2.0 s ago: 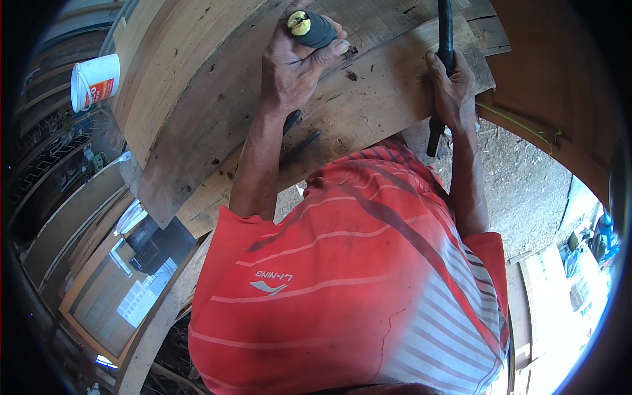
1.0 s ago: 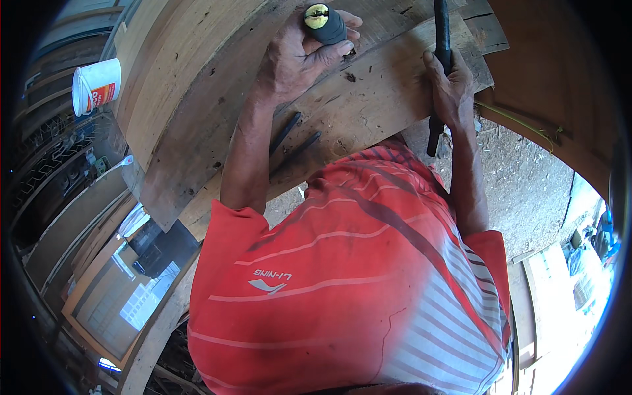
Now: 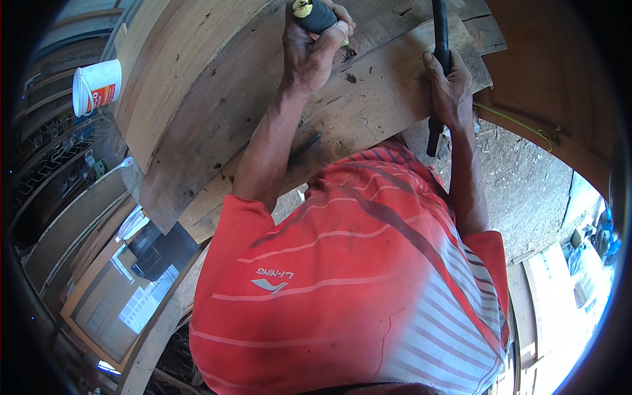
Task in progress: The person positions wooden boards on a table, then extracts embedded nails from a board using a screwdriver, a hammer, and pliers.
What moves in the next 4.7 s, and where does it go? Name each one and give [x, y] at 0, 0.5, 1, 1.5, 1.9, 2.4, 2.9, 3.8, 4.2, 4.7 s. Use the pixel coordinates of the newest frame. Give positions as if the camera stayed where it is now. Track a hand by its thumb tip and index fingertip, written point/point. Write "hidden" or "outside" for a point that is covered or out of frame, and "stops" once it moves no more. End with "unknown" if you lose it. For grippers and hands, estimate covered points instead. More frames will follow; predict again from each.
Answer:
black and yellow screwdriver: [320, 19] [330, 23] [314, 22] [312, 14] [315, 12] [306, 16] [315, 5] [301, 31] [317, 26] [330, 39]
left hand: [340, 26]/[331, 5] [351, 34]/[345, 13] [323, 9]/outside [331, 6]/[332, 9] [329, 4]/[336, 14] outside/[327, 11] outside/[335, 5] [315, 25]/[317, 17] [335, 20]/[338, 19] [350, 36]/[342, 26]

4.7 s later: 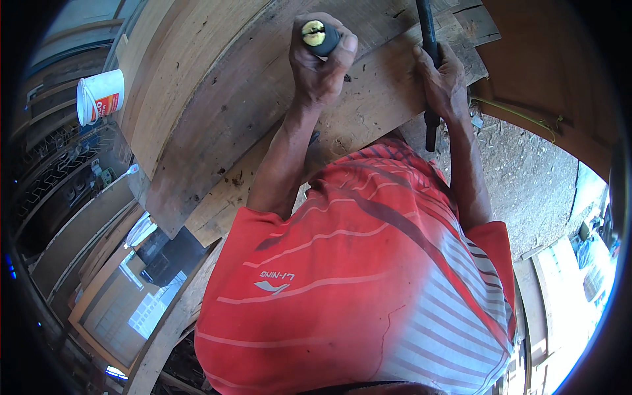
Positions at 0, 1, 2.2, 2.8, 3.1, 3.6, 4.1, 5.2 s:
black and yellow screwdriver: [322, 39] [333, 53] [323, 70] [339, 78] [347, 82] [358, 119] [349, 77] [355, 109]
claw hammer with black handle: [430, 44] [412, 75] [430, 88] [397, 112] [422, 95] [442, 91] [452, 101] [449, 89]
left hand: [341, 36]/[332, 27] [362, 65]/[342, 46] [347, 71]/[332, 54] [359, 83]/[342, 60] [361, 82]/[354, 64] [369, 117]/[371, 102] [361, 78]/[358, 65] [362, 110]/[363, 88]
right hand: [415, 48]/[424, 55] [413, 118]/[425, 112] [422, 109]/[430, 106] [412, 147]/[424, 137] [412, 125]/[425, 128] [435, 110]/[443, 114] [440, 132]/[448, 118] [438, 104]/[444, 112]

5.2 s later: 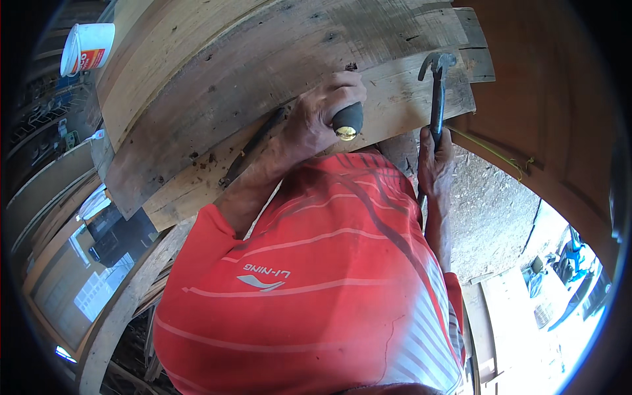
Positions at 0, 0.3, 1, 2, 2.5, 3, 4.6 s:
black and yellow screwdriver: [348, 117] [349, 125] [311, 76] [305, 65] [331, 51] [349, 35] [347, 41]
claw hammer with black handle: [436, 117] [431, 117] [430, 116] [430, 116] [449, 109] [421, 90] [372, 97]
left hand: [353, 119]/[363, 98] [359, 131]/[367, 108] [337, 72]/[330, 58] [316, 54]/[313, 52] [348, 64]/[344, 50] [371, 57]/[347, 39] [364, 65]/[348, 43]
right hand: [425, 128]/[426, 136] [418, 128]/[420, 135] [418, 127]/[417, 133] [416, 125]/[417, 135] [432, 128]/[437, 132] [414, 119]/[434, 120] [393, 129]/[414, 127]

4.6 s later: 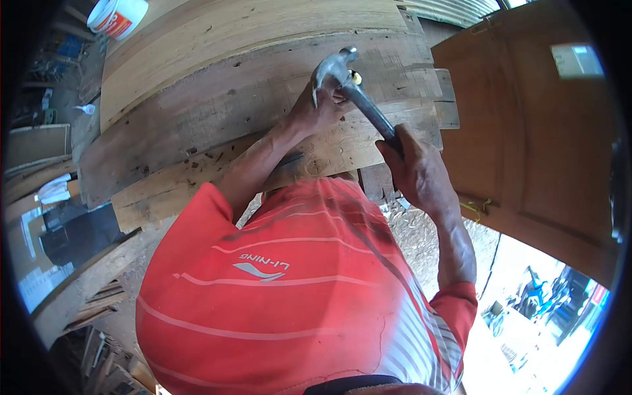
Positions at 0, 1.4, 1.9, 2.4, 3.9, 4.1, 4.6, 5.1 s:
black and yellow screwdriver: [354, 79] [342, 82] [331, 99] [331, 98] [314, 73] [327, 102] [321, 109] [325, 101]
claw hammer with black handle: [375, 117] [409, 121] [407, 126] stops
left hand: [363, 100]/[353, 81] [360, 96]/[350, 81] [334, 96]/[333, 85] [330, 107]/[320, 93] [316, 66]/[319, 70] [326, 101]/[327, 96] [323, 97]/[325, 107] [322, 101]/[325, 95]
right hand: [389, 141]/[404, 141] [395, 124]/[393, 136] stops

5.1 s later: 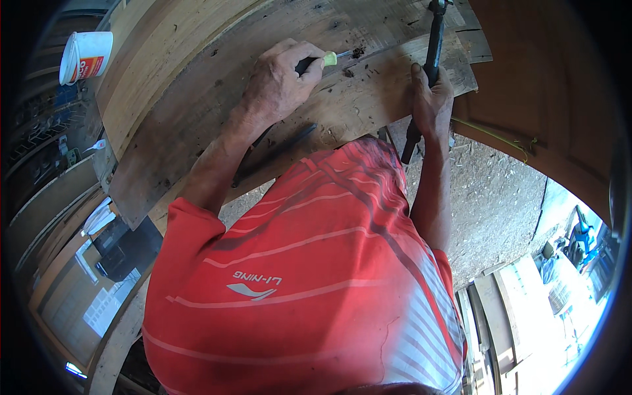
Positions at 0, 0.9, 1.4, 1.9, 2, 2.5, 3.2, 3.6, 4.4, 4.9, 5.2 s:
black and yellow screwdriver: [320, 61] [340, 41] [319, 13] [353, 2] [357, 3] [355, 4] [394, 31] [402, 36] [381, 10] [390, 24] [395, 34]
claw hammer with black handle: [432, 67] [431, 67] [435, 65] [427, 66] [429, 67] [426, 68] [484, 102] [521, 138] [448, 113] [488, 130] [425, 107]
left hand: [317, 62]/[318, 54] [337, 53]/[338, 38] [320, 15]/[312, 1] [378, 1]/outside [382, 10]/[375, 8] [381, 9]/[372, 5] [413, 48]/[402, 33] [414, 59]/[411, 37] [403, 35]/[398, 27] [411, 48]/[401, 37] [407, 63]/[403, 51]
right hand: [415, 65]/[420, 79] [414, 65]/[419, 79] [413, 66]/[420, 79] [415, 65]/[420, 80] [416, 66]/[420, 80] [416, 65]/[421, 79] [465, 115]/[471, 115] [485, 135]/[485, 135] [439, 124]/[443, 129] [470, 129]/[473, 127] [429, 131]/[441, 134]

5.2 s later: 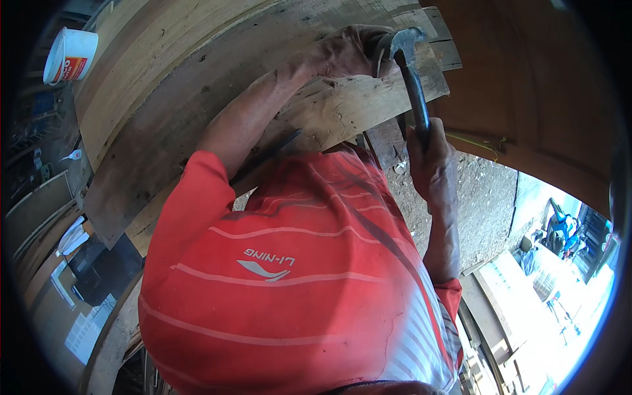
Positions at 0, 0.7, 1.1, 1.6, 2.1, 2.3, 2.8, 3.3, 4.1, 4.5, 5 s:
black and yellow screwdriver: [379, 45] [383, 48] [379, 46] [392, 55] [384, 38] [384, 35] [395, 38] [378, 68] [375, 91] [383, 87] [371, 86]
claw hammer with black handle: [418, 103] [485, 119] [427, 105] [414, 101] [403, 68] [402, 57] stops
left hand: [388, 72]/[385, 61] [392, 76]/[386, 63] [388, 78]/[388, 62] [404, 74]/[396, 65] [404, 63]/[393, 56] [405, 57]/[392, 51] [413, 55]/[398, 42] [314, 59]/[307, 38] [315, 56]/[309, 42] stops
right hand: [410, 133]/[421, 135] [454, 139]/[458, 136] [408, 126]/[414, 134] [404, 103]/[408, 111] [401, 64]/[410, 56] [396, 57]/[409, 49] [422, 49]/[423, 42] [405, 61]/[394, 66] [399, 100]/[390, 87] [391, 100]/[395, 86] [379, 97]/[383, 85]

